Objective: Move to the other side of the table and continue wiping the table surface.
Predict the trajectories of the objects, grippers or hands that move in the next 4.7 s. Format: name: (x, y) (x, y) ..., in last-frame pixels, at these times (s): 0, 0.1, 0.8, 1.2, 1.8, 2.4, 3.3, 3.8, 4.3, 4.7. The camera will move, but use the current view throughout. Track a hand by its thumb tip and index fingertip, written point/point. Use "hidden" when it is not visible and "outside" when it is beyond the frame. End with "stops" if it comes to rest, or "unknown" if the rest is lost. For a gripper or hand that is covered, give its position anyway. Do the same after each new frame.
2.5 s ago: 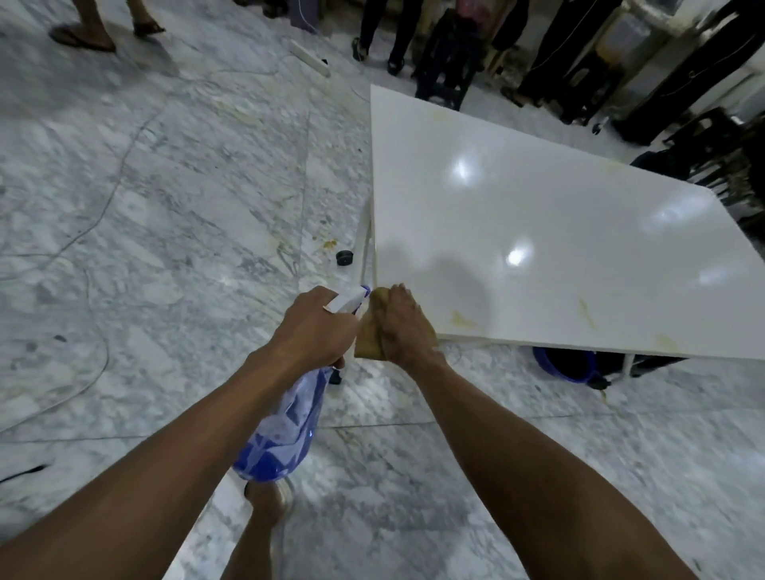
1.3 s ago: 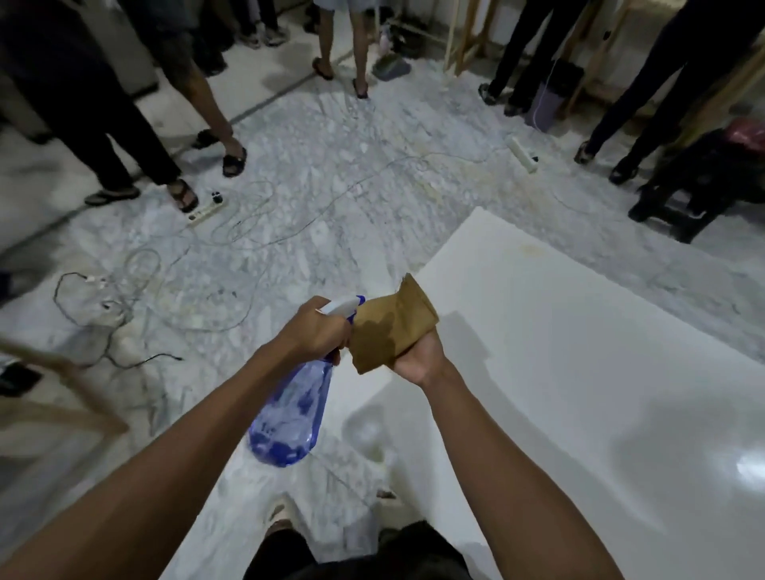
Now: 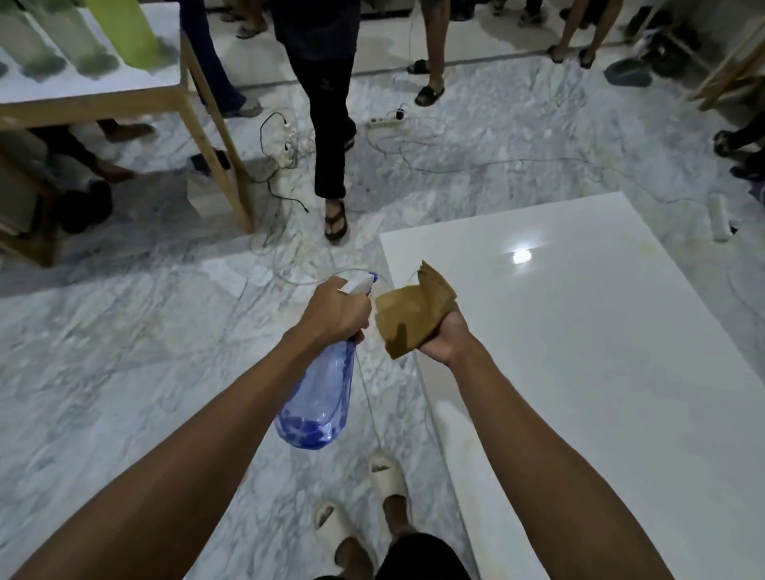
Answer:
blue spray bottle: (325, 373) (330, 360) (338, 335) (338, 348) (343, 409) outside outside outside outside hidden
tan cleaning cloth: (414, 312) (443, 293) (405, 239) (406, 239) (421, 295) (474, 417) outside outside outside outside
left hand: (363, 299)/(369, 300) (360, 291)/(368, 288) (356, 283)/(357, 293) (358, 293)/(356, 305) (363, 349)/(376, 348) (406, 525)/(412, 524) outside outside outside unknown
right hand: (425, 277)/(401, 294) (448, 260)/(432, 277) (385, 264)/(386, 233) (390, 252)/(384, 238) (404, 314)/(397, 295) (450, 444)/(443, 415) outside outside outside outside

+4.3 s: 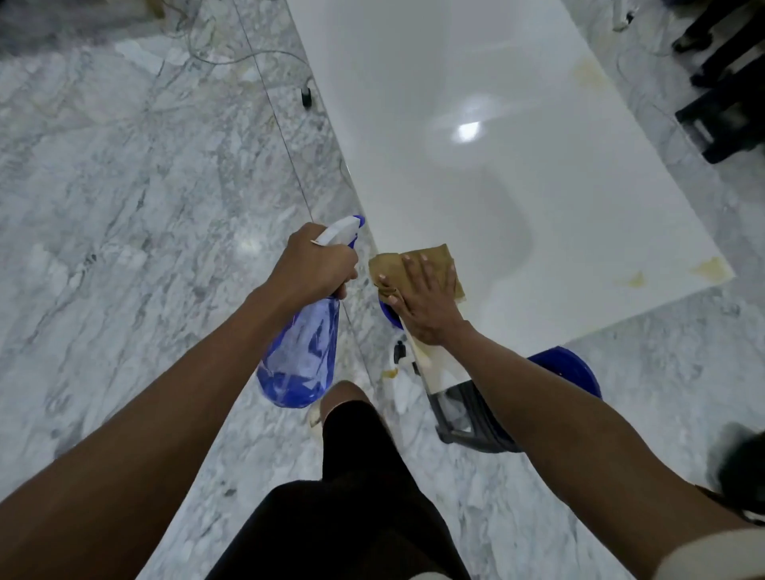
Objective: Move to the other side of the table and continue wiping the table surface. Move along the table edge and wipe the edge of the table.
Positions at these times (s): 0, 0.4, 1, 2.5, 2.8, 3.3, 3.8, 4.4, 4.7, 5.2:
blue spray bottle: (307, 325) (355, 415) (426, 542) outside outside outside outside outside outside outside
tan cleaning cloth: (415, 275) (441, 343) (481, 451) outside outside outside outside outside outside outside
left hand: (339, 268)/(351, 257) (389, 349)/(385, 347) (448, 446)/(462, 453) outside outside outside outside outside outside outside
right hand: (394, 298)/(387, 273) (421, 370)/(412, 338) (502, 412)/(473, 388) outside outside outside outside outside outside outside

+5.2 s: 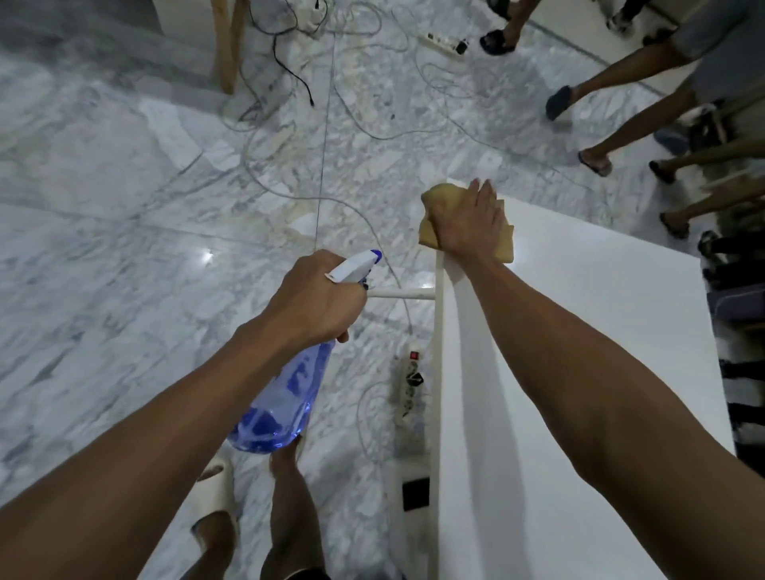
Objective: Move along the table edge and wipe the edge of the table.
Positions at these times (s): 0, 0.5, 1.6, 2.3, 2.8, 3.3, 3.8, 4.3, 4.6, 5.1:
blue spray bottle: (296, 371) (283, 467) outside outside outside outside hidden hidden hidden hidden
tan cleaning cloth: (464, 224) (462, 295) outside outside outside outside outside outside outside hidden
left hand: (348, 293)/(343, 300) (341, 383)/(337, 384) outside outside outside outside unknown
right hand: (435, 200)/(481, 182) (434, 276)/(484, 251) outside outside outside outside outside outside outside unknown

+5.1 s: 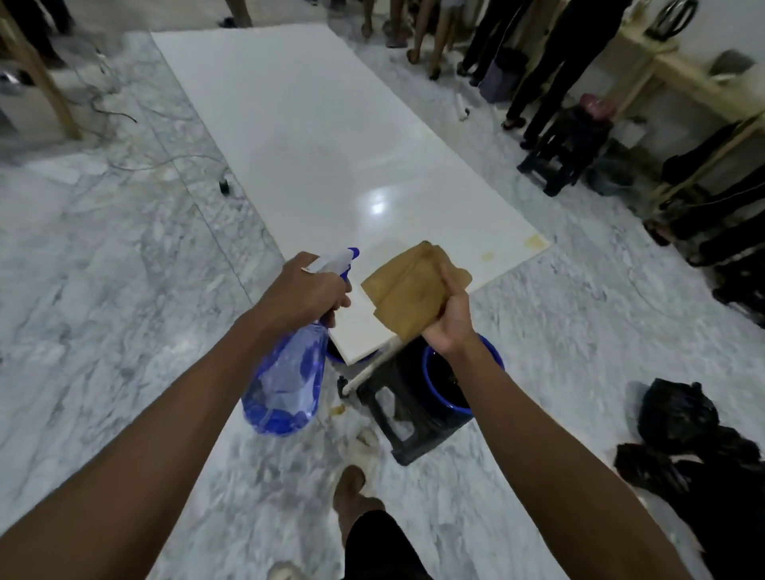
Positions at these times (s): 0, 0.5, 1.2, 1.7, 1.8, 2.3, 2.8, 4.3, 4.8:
blue spray bottle: (295, 354) (379, 238) (435, 173) (470, 200) (477, 200) (473, 206) (452, 217) (355, 255) (296, 279)
tan cleaning cloth: (412, 289) (461, 215) (519, 199) (536, 222) (527, 234) (535, 224) (528, 232) (456, 269) (397, 304)
left hand: (334, 298)/(343, 296) (418, 203)/(425, 209) (480, 161)/(480, 161) (513, 187)/(508, 192) (522, 186)/(522, 189) (508, 189)/(502, 197) (484, 203)/(483, 211) (395, 249)/(399, 258) (339, 274)/(343, 284)
right hand: (443, 266)/(417, 272) (496, 199)/(467, 199) (555, 193)/(527, 190) (570, 216)/(542, 212) (561, 221)/(535, 224) (523, 217)/(539, 217) (510, 224)/(523, 220) (435, 262)/(452, 262) (375, 296)/(394, 292)

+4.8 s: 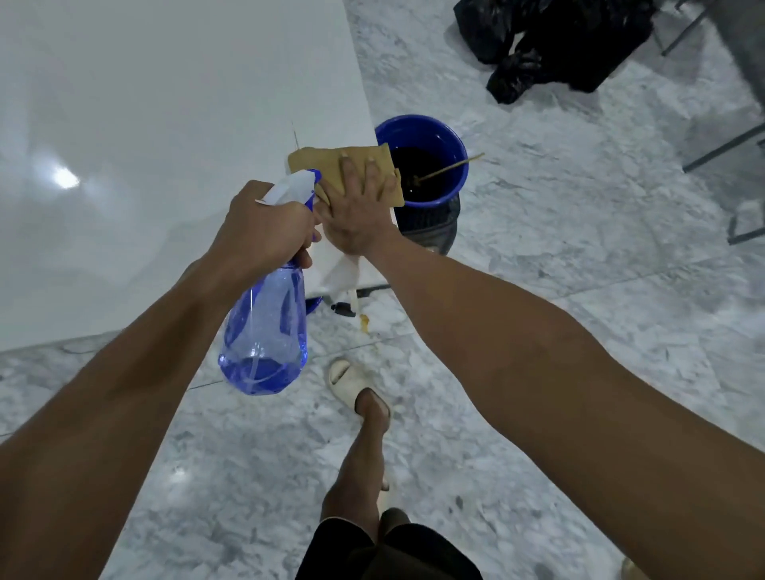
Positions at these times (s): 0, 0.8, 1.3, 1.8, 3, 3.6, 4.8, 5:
blue spray bottle: (269, 299) (277, 443) (330, 181) (385, 27) outside outside (329, 105) (347, 144)
tan cleaning cloth: (345, 176) (389, 308) (465, 89) outside outside outside (329, 36) (337, 65)
left hand: (298, 223)/(308, 228) (323, 362)/(334, 342) (390, 78)/(406, 84) outside outside outside (341, 35)/(341, 44) (354, 78)/(359, 79)
right hand: (321, 201)/(322, 174) (422, 268)/(399, 266) (549, 6)/(462, 50) outside outside outside (311, 65)/(307, 52) (317, 98)/(311, 84)

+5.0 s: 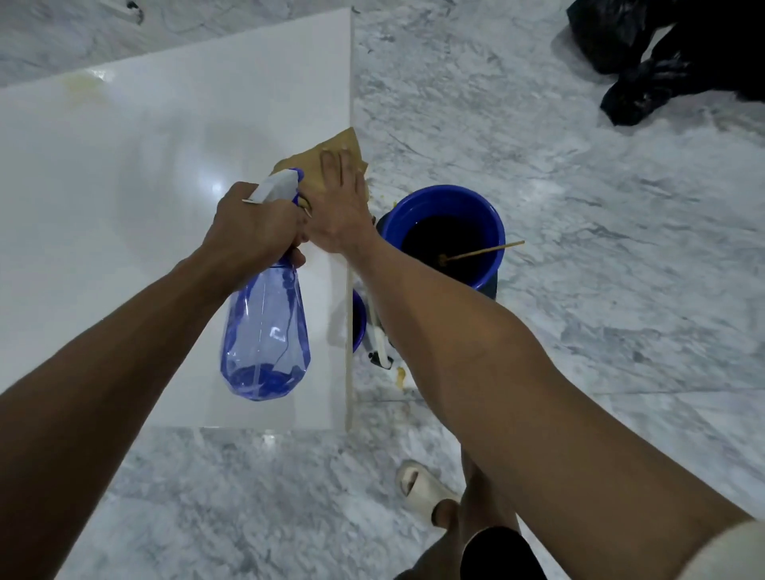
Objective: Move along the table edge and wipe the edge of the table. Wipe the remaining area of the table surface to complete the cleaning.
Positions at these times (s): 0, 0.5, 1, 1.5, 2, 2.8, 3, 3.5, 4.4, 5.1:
blue spray bottle: (267, 301) (242, 447) (271, 520) outside outside outside outside outside outside outside
tan cleaning cloth: (323, 167) (319, 261) (318, 313) (319, 365) (292, 524) (710, 126) outside outside outside outside
left hand: (282, 227)/(295, 222) (256, 365)/(275, 355) (273, 432)/(286, 415) (274, 516)/(287, 505) outside outside/(756, 373) outside outside outside outside
right hand: (293, 208)/(297, 187) (290, 300)/(290, 284) (291, 357)/(288, 333) (290, 424)/(285, 392) (291, 549)/(293, 507) outside/(687, 71) outside outside outside outside

